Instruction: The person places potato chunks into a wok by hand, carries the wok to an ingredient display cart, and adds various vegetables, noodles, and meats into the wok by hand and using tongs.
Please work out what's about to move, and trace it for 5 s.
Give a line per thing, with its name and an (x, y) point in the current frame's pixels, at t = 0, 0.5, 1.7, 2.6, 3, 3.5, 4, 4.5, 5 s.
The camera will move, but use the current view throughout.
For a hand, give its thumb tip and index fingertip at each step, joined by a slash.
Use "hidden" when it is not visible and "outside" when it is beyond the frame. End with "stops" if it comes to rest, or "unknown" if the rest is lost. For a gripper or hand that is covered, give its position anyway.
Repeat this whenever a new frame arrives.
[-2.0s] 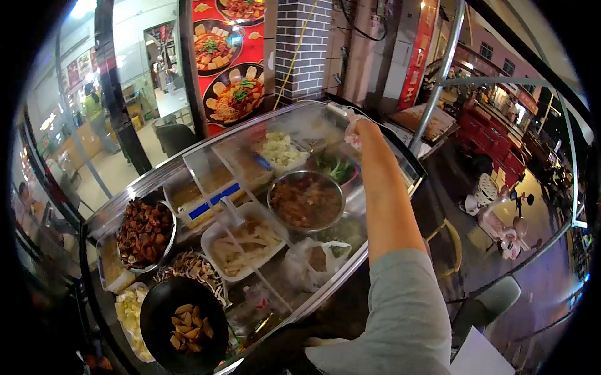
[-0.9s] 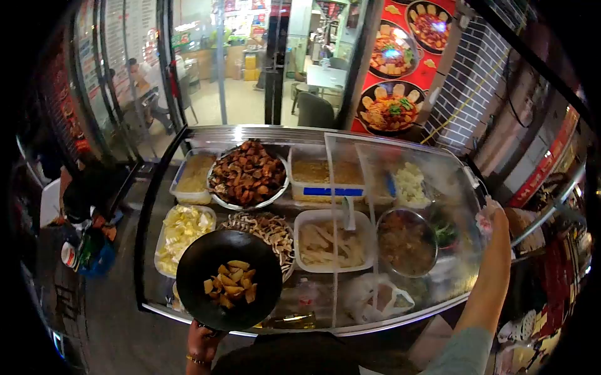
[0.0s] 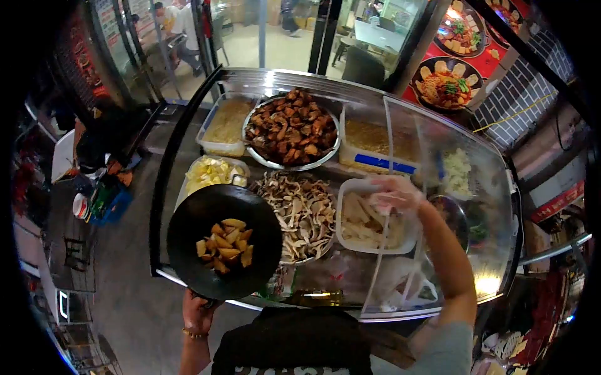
black wok: (224, 242) (233, 221) (202, 247) (190, 205) (191, 200) (191, 201) (195, 203) (195, 198) (203, 217)
handful of bean sprouts: hidden hidden hidden hidden (231, 135) (234, 121) (248, 118) (201, 144) (202, 216)
left hand: (205, 300)/(202, 279) (210, 280)/(207, 258) (195, 307)/(190, 288) (161, 246)/(169, 234) (160, 237)/(170, 225) (160, 238)/(169, 228) (165, 243)/(172, 231) (166, 238)/(174, 227) (168, 254)/(177, 237)
right hand: (378, 197)/(372, 184) (357, 142)/(362, 138) (243, 133)/(243, 131) (225, 147)/(232, 144) (228, 143)/(231, 141) (234, 111)/(232, 118) (253, 111)/(248, 116) (192, 143)/(197, 142) (213, 213)/(215, 204)

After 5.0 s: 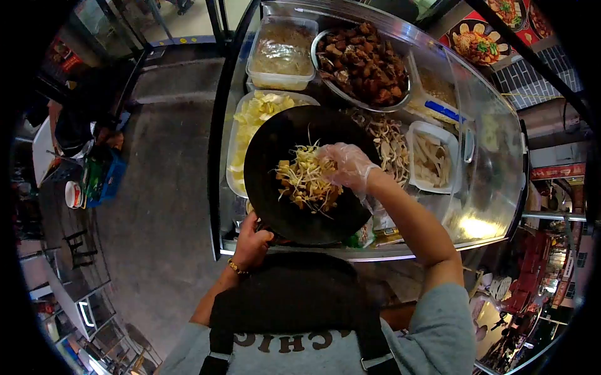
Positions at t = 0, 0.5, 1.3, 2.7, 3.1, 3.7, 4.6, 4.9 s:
black wok: (311, 175) (292, 204) (207, 250) (209, 230) (204, 216) (199, 203) (221, 246) (256, 227)
handful of bean sprouts: (308, 174) (290, 203) (208, 250) (216, 229) (211, 218) (206, 208) (221, 246) (259, 240)
handful of cabbage leaves: hidden hidden (283, 157) (277, 143) (272, 145) (265, 148) (295, 122) (261, 214)
left hand: (269, 235)/(271, 208) (266, 279)/(255, 250) (226, 330)/(206, 308) (184, 304)/(185, 289) unknown
right hand: (327, 169)/(324, 157) (341, 222)/(325, 200) (286, 164)/(274, 132) (282, 134)/(276, 139) unknown

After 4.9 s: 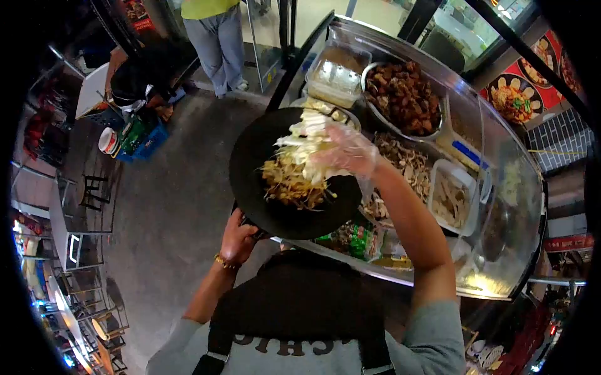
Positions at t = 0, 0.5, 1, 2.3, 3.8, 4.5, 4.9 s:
black wok: (295, 173) (328, 183) (325, 182) (317, 180) (351, 195) (383, 212) (378, 197)
handful of bean sprouts: (293, 185) (322, 200) (311, 201) (313, 200) hidden hidden hidden
handful of cabbage leaves: (308, 145) (332, 165) (322, 167) (318, 172) (346, 186) (385, 195) (383, 187)
handful of sliced mushrooms: hidden hidden hidden (407, 194) (381, 198) (369, 217) (369, 208)
left hand: (254, 230)/(255, 206) (273, 233)/(280, 207) (269, 231)/(275, 208) (268, 235)/(269, 215) (295, 237)/(302, 213) (325, 243)/(335, 222) (328, 247)/(332, 220)
right hand: (330, 135)/(314, 129) (358, 181)/(354, 166) (362, 220)/(357, 195) (398, 187)/(402, 177) (383, 202)/(385, 180) (403, 244)/(409, 219) (433, 223)/(439, 218)

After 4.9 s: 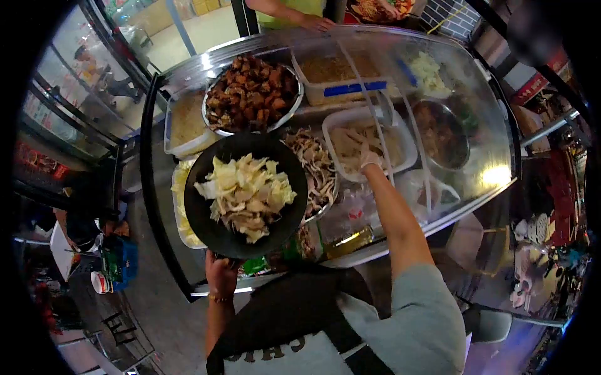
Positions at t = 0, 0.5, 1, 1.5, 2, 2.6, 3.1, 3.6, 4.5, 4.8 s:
black wok: (245, 195) (243, 193) (245, 192) (245, 194) (244, 195) (240, 206) (233, 217) (249, 224) (429, 233) (446, 237)
handful of cabbage leaves: (244, 183) (243, 181) (246, 181) (247, 180) (244, 182) (242, 194) (233, 205) (249, 212) (430, 220) (459, 231)
handful of sliced mushrooms: (244, 208) (245, 207) (246, 205) (246, 208) (243, 208) (238, 220) (231, 232) (244, 239) (415, 245) (448, 252)
handful of wide noodles: hidden (356, 151) (355, 136) (355, 131) (349, 144) (343, 147) (341, 153) (339, 181) hidden hidden
left hand: (226, 262)/(221, 238) (230, 264)/(221, 243) (227, 259)/(220, 236) (228, 262)/(218, 242) (226, 265)/(215, 242) (214, 271)/(207, 247) (204, 272)/(200, 250) (216, 296)/(205, 269) (368, 283)/(370, 257) (404, 275)/(411, 246)
right hand: (356, 165)/(361, 156) (350, 158)/(352, 154) (350, 130)/(355, 139) (352, 130)/(360, 131) (343, 157)/(345, 143) (336, 150)/(341, 138) (329, 156)/(336, 145) (343, 187)/(338, 176) (468, 273)/(456, 263) (449, 295)/(453, 283)

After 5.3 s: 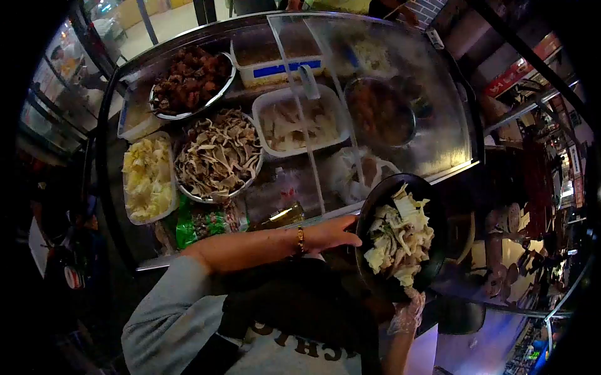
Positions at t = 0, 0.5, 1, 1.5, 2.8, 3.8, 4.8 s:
black wok: (401, 238) (428, 227) (451, 228) (458, 225) (458, 230) (464, 232) (465, 243)
handful of cabbage leaves: (402, 227) (428, 217) (448, 219) (459, 216) (459, 224) (466, 227) (466, 238)
handful of sliced mushrooms: (396, 244) (425, 232) hidden hidden hidden hidden hidden
sliding glass lid: (368, 101) (368, 101) (374, 108) (348, 103) (242, 117) (279, 98) (279, 98)
sliding glass lid: (399, 98) (399, 98) (399, 98) (399, 98) (399, 98) (399, 98) (384, 120)
left hand: (361, 244)/(370, 226) (405, 221)/(404, 216) (320, 101)/(317, 90) (288, 100)/(282, 97) (105, 155)/(107, 147) (402, 29)/(400, 19) (443, 114)/(444, 109)
right hand: (402, 295)/(404, 293) (427, 279)/(429, 277) (440, 268)/(442, 265) (438, 265)/(443, 261) (434, 278)/(444, 274) (446, 271)/(453, 269) (453, 273)/(460, 271)

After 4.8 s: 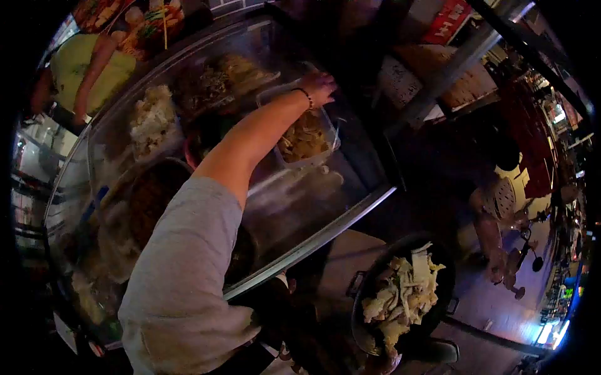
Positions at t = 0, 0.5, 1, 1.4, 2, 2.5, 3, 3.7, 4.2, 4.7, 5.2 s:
black wok: (404, 295) (405, 294) (403, 295) (400, 296) (394, 295) (333, 359) outside (143, 327) (151, 329) (152, 335) (152, 342)
handful of cabbage leaves: (406, 286) (407, 286) (404, 285) (399, 288) (389, 288) (323, 309) outside (132, 314) (141, 318) (142, 324) (142, 332)
handful of sliced mushrooms: hidden hidden (396, 304) (396, 304) (390, 304) (324, 329) outside (150, 344) (162, 347) (164, 351) (164, 357)
sliding glass lid: (239, 155) (182, 175) (117, 260) (97, 280) (106, 315) stops
clear tongs: hidden hidden hidden hidden hidden hidden hidden (147, 94) (116, 149) (122, 189) (113, 191)
left hand: (330, 100)/(332, 89) (266, 134)/(263, 126) (150, 231)/(147, 226) (110, 269)/(112, 267) (129, 325)/(129, 323) outside outside outside outside outside outside
right hand: (376, 343)/(386, 341) (376, 341)/(387, 338) (384, 354)/(394, 350) (391, 351)/(403, 346) (411, 342)/(421, 329) (409, 342)/(405, 324) (332, 349)/(313, 323) (165, 121)/(174, 108) (142, 193)/(119, 128) (142, 210)/(136, 173) (131, 208)/(138, 189)

